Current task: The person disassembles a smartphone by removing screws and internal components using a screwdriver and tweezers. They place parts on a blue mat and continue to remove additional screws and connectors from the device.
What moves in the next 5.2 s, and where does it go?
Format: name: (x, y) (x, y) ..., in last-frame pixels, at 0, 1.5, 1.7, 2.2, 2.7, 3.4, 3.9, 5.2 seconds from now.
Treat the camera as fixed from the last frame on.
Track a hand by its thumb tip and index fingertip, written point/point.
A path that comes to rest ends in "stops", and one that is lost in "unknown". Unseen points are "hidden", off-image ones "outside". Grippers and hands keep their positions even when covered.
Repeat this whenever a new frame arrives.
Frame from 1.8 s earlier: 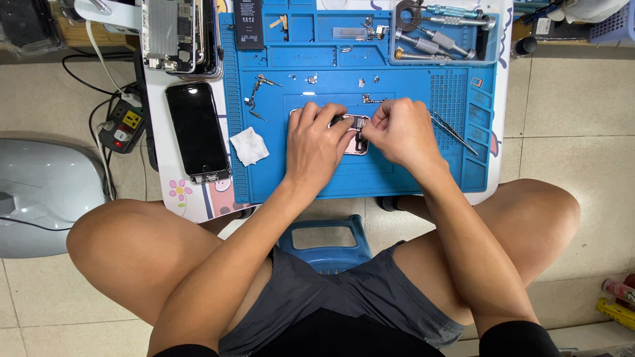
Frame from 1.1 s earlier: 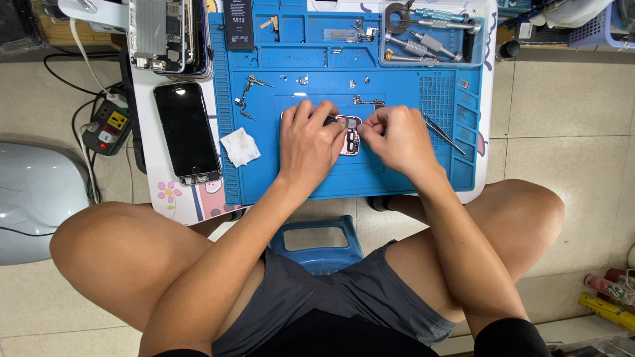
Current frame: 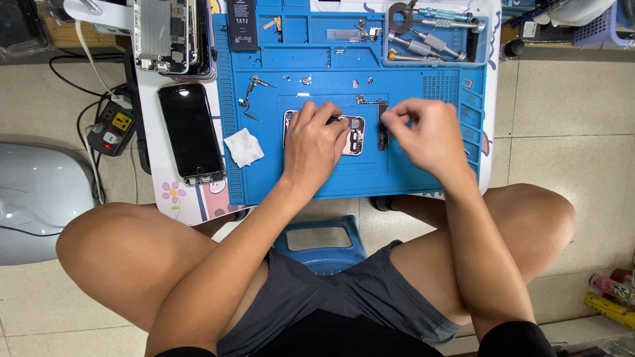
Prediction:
silver precision screwdriver: (436, 44) (434, 43) (440, 40) (448, 118) (461, 154) (429, 163) (424, 163) (453, 143)
left hand: (346, 128)/(346, 128) (347, 127)/(346, 120) (345, 127)/(346, 119) (347, 128)/(349, 119) (352, 130)/(354, 121) (375, 161)/(375, 162) (378, 167)/(376, 167) (395, 166)/(387, 171)
right hand: (388, 118)/(387, 122) (447, 46)/(448, 44) (454, 42)/(452, 44) (446, 107)/(450, 112) (444, 146)/(444, 145) (417, 152)/(413, 159) (412, 154)/(409, 161) (448, 131)/(436, 136)

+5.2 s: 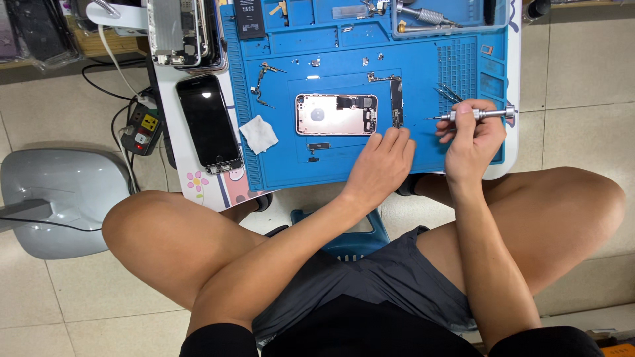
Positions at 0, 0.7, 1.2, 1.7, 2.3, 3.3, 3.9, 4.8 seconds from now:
silver precision screwdriver: (470, 115) (465, 34) (493, 47) (516, 50) (507, 69) (499, 77) (485, 77) (485, 77)
curved metal tweezers: (450, 95) (450, 95) (450, 95) (450, 95) (450, 95) (450, 95) (466, 89) (458, 85)
left hand: (409, 144)/(402, 150) (343, 102)/(354, 122) (347, 108)/(358, 112) (348, 106)/(359, 113) (355, 108)/(366, 124) (358, 110)/(370, 126) (364, 112)/(378, 119) (359, 111)/(372, 114)
right hand: (464, 103)/(452, 109) (461, 44)/(466, 26) (478, 63)/(490, 53) (497, 61)/(507, 54) (488, 78)/(508, 69) (488, 91)/(499, 74) (468, 103)/(473, 92) (451, 89)/(451, 86)

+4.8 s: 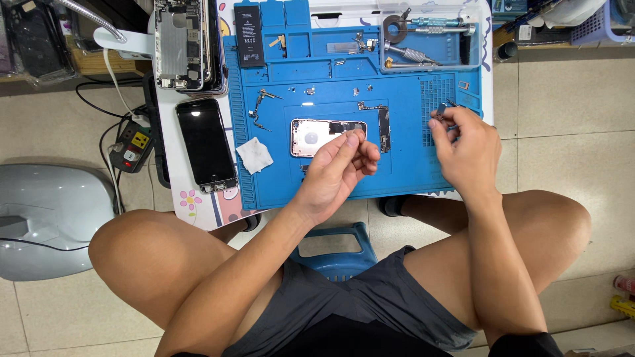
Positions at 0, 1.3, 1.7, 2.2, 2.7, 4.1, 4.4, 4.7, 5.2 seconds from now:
curved metal tweezers: (442, 117) (396, 167) (400, 171) (395, 168) (431, 135) (403, 127) stops
left hand: (353, 138)/(365, 140) (357, 143)/(368, 147) (360, 144)/(371, 146) (359, 144)/(370, 146) (368, 146)/(365, 136) (364, 158)/(362, 134) stops
right hand: (436, 120)/(435, 117) (387, 163)/(386, 162) (386, 163)/(385, 163) (385, 162)/(383, 162) (413, 131)/(409, 127) (389, 123)/(385, 123) stops

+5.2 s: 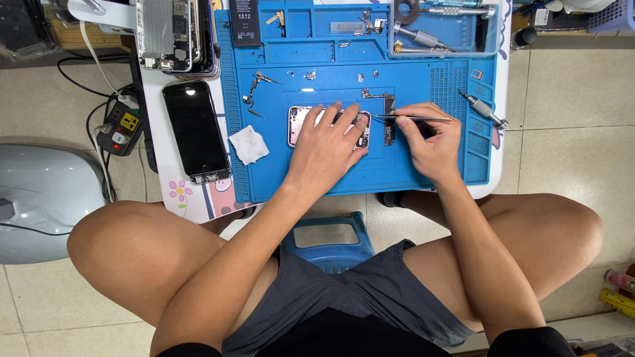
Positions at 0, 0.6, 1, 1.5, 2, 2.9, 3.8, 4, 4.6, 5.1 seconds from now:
curved metal tweezers: (412, 118) (411, 117) (411, 117) (424, 111) (416, 110) (398, 117) (398, 117) (398, 117) (433, 115) (433, 119)
right hand: (398, 114)/(394, 112) (395, 113)/(392, 112) (394, 113)/(391, 112) (410, 110)/(404, 107) (417, 112)/(417, 107) (392, 117)/(393, 112) (392, 117)/(393, 112) (393, 118)/(393, 112) (432, 108)/(435, 103) (496, 128)/(498, 110)

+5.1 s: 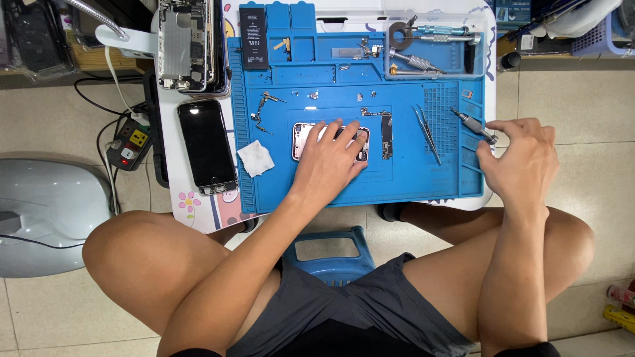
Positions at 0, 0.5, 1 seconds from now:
silver precision screwdriver: (474, 125) (474, 127) (506, 115)
right hand: (486, 143)/(488, 126) (480, 139)/(486, 135) (517, 114)/(522, 114)

